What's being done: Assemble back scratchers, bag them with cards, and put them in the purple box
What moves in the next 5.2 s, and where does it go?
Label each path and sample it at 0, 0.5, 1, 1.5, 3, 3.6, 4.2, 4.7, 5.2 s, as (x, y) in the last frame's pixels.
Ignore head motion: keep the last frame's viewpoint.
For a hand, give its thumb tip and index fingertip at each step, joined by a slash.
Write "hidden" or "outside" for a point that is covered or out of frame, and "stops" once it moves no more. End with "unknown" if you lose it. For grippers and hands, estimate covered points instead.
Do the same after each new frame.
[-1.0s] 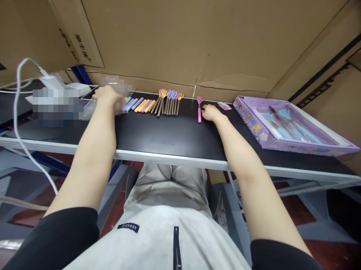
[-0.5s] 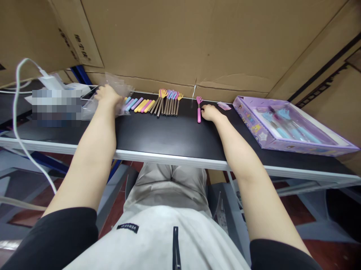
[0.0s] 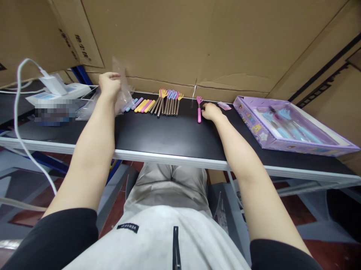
clear plastic sleeve bag: (122, 86) (158, 82) (161, 85) (161, 89) (166, 91) (168, 102) (175, 110) (170, 106) (169, 104)
left hand: (118, 85)/(119, 76) (159, 81)/(158, 75) (161, 85)/(159, 72) (150, 81)/(144, 68) (161, 95)/(160, 88) (166, 103)/(174, 95) (171, 110)/(177, 106) unknown
right hand: (203, 111)/(202, 109) (184, 95)/(184, 95) (181, 107)/(182, 101) (183, 105)/(184, 101) (191, 101)/(192, 97) (181, 105)/(180, 103) (178, 112)/(180, 108) (183, 105)/(179, 106) (184, 103)/(181, 106)

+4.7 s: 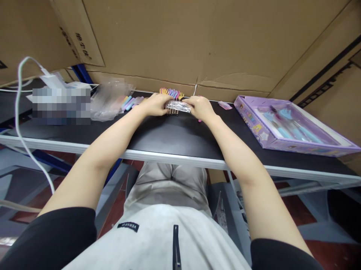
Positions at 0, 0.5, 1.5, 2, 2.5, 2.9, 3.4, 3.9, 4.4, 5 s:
clear plastic sleeve bag: (170, 105) (169, 103) (164, 97) (172, 104) (164, 102) stops
pink back scratcher: (200, 120) (200, 120) (200, 120) (200, 120) (200, 109) (205, 110) (200, 99) (195, 105) (181, 103) (177, 104)
right hand: (184, 104)/(180, 106) (184, 102)/(181, 105) (188, 102)/(182, 104) (181, 105)/(177, 103) (195, 111)/(197, 110) (206, 115)/(209, 119) (208, 106)/(212, 105) (202, 108)/(210, 105) (194, 107)/(196, 105) (191, 109)/(191, 107)

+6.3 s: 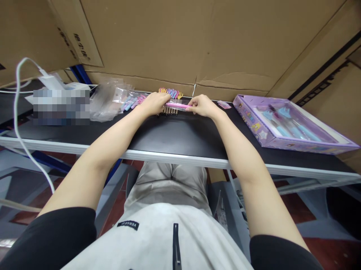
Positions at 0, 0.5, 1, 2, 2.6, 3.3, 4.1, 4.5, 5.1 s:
clear plastic sleeve bag: (165, 104) (151, 97) (154, 96) (155, 97) (176, 108) (200, 109) (206, 117) (195, 114) (195, 115)
pink back scratcher: (167, 104) (168, 105) (155, 97) (156, 98) (178, 107) (199, 107) (205, 116) (196, 113) (198, 113)
left hand: (162, 104)/(167, 104) (165, 104)/(170, 103) (165, 104)/(169, 106) (168, 107)/(172, 109) (175, 106)/(180, 105) (170, 107)/(171, 107) (170, 109)/(170, 110) (175, 110)/(175, 110) (188, 120)/(188, 121)
right hand: (181, 111)/(186, 111) (180, 111)/(182, 113) (173, 112)/(179, 117) (181, 108)/(182, 110) (178, 110)/(180, 111) (196, 116)/(202, 116) (201, 119)/(202, 125) (192, 112)/(195, 121) (214, 112)/(213, 115)

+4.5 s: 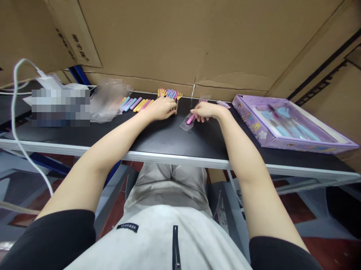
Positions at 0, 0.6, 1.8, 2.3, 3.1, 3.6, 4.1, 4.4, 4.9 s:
clear plastic sleeve bag: (194, 115) (194, 115) (170, 109) (164, 111) (165, 112) (166, 111) (162, 110) (162, 109) (165, 111)
pink back scratcher: (195, 113) (197, 113) (172, 109) (166, 110) (166, 111) (166, 111) (164, 109) (163, 108) (166, 111)
small pink card: (223, 104) (223, 104) (223, 104) (222, 103) (220, 102) (222, 101) (228, 98) (229, 98) (224, 95)
left hand: (174, 110)/(174, 111) (188, 121)/(187, 121) (158, 110)/(157, 110) (147, 114)/(144, 114) (145, 115)/(145, 114) (146, 114)/(147, 113) (144, 113)/(145, 112) (144, 114)/(144, 112) (155, 111)/(153, 105)
right hand: (192, 113)/(194, 121) (213, 112)/(212, 115) (225, 105)/(227, 104) unknown

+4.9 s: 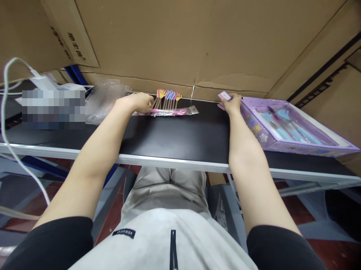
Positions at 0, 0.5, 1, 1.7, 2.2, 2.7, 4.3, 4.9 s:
small pink card: (225, 97) (225, 99) (225, 102) (223, 104) (223, 105) (222, 104) (215, 108) (215, 108)
left hand: (154, 112)/(152, 106) (156, 108)/(158, 107) (149, 102)/(147, 101) (144, 100)/(138, 96) (147, 105)/(139, 98) (146, 103)/(140, 98) (147, 104)/(142, 99) (148, 103)/(142, 101)

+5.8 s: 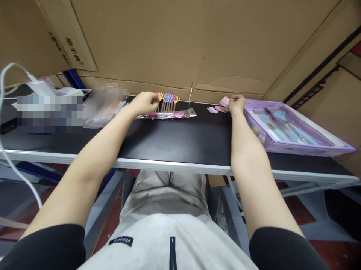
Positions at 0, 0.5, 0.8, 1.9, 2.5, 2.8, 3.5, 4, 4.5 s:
clear plastic sleeve bag: (162, 116) (150, 114) (156, 115) (149, 118) (148, 118) (148, 118) (148, 118) (149, 118) (151, 118)
pink back scratcher: (162, 115) (149, 114) (155, 114) (148, 117) (148, 118) (148, 117) (147, 117) (149, 117) (150, 117)
small pink card: (225, 101) (214, 96) (198, 101) (191, 102) (190, 103) (189, 103) (189, 105) (190, 107) (188, 108)
left hand: (155, 105)/(160, 104) (186, 120)/(186, 109) (187, 119)/(186, 114) (186, 114)/(185, 105) (185, 114)/(184, 104) (185, 114)/(183, 105) (185, 115)/(184, 105) (186, 117)/(186, 106) (188, 116)/(188, 106)
right hand: (230, 101)/(227, 98) (215, 97)/(213, 99) (202, 103)/(202, 102) (194, 102)/(197, 100) (193, 104)/(196, 101) (192, 106)/(195, 101) (191, 108)/(193, 102) (192, 106)/(193, 106) (188, 104)/(192, 106)

